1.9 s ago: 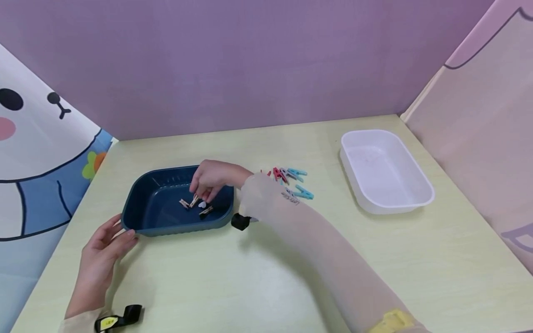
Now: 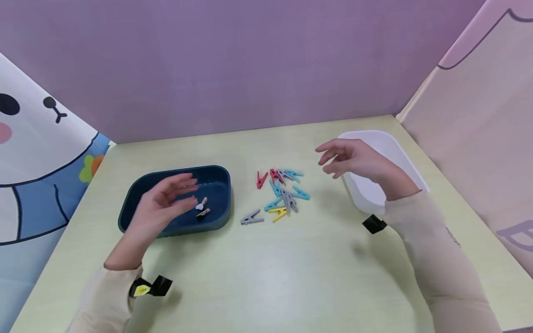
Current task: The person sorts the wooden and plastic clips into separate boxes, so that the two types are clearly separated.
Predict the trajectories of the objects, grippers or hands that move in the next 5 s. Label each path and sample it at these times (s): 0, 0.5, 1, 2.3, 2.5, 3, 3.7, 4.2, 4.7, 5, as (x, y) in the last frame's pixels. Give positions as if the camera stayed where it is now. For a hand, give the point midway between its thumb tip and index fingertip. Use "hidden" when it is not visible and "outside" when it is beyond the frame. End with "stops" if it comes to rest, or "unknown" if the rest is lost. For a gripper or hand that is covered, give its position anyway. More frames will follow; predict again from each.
gray plastic clip: (252, 218) (252, 218) hidden (258, 219) (261, 221) (262, 223) (269, 223) (286, 203) (316, 182) (333, 171)
left hand: (192, 189) (238, 198) (261, 207) (256, 220) (257, 220) (261, 224) (266, 226) (284, 206) (314, 183) (331, 172)
right hand: (320, 161) (363, 167) (427, 167) (435, 182) (431, 188) (423, 193) stops

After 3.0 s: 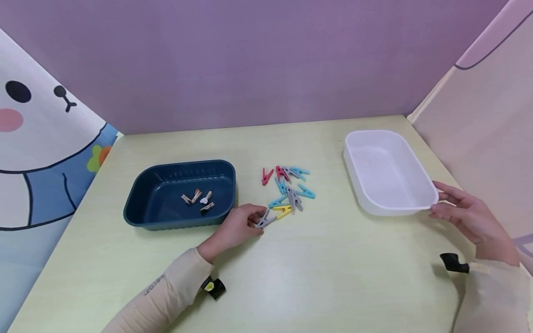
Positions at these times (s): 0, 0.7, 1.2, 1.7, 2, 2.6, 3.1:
gray plastic clip: (266, 220) (272, 221) (291, 201) (322, 181) (341, 171) (375, 155) (393, 149)
left hand: (264, 221) (270, 224) (288, 204) (320, 182) (338, 172) (372, 155) (392, 151)

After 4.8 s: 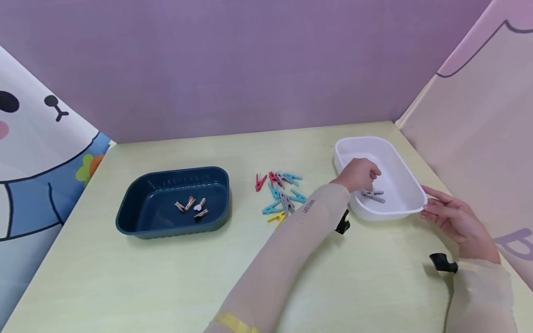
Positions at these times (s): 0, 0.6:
left hand: (374, 182) (377, 172)

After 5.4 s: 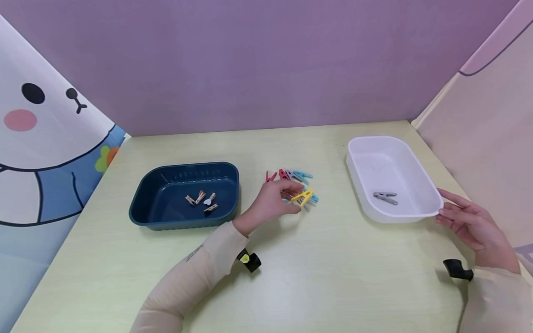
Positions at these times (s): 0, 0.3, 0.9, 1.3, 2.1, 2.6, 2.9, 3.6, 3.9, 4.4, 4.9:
yellow plastic clip: (303, 197) (310, 190) (338, 175) (356, 167) (392, 153) (401, 159) (400, 166) (396, 187) (389, 189) stops
left hand: (301, 199) (308, 192) (335, 178) (354, 168) (390, 155) (397, 161) (396, 169) (393, 180) (395, 178) (398, 174) (386, 165)

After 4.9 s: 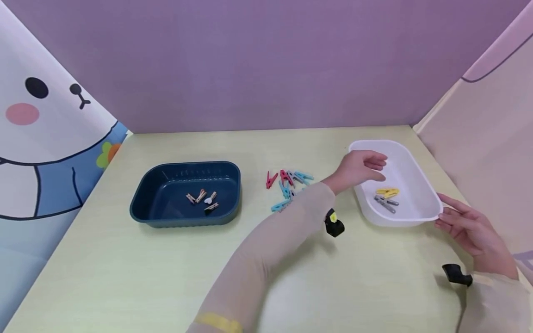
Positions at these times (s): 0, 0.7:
left hand: (386, 169) (342, 160)

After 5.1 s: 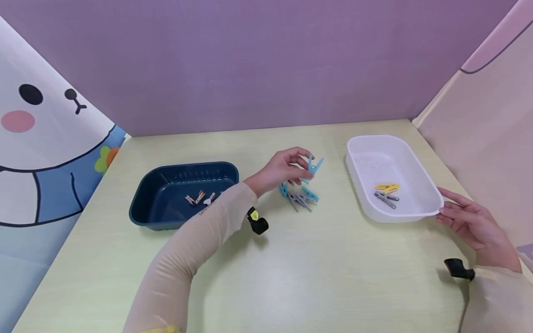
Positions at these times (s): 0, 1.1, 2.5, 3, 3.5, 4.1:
light blue plastic clip: (315, 166) (338, 144) hidden (385, 146) (391, 161) (384, 180)
left hand: (312, 167) (337, 146) unknown

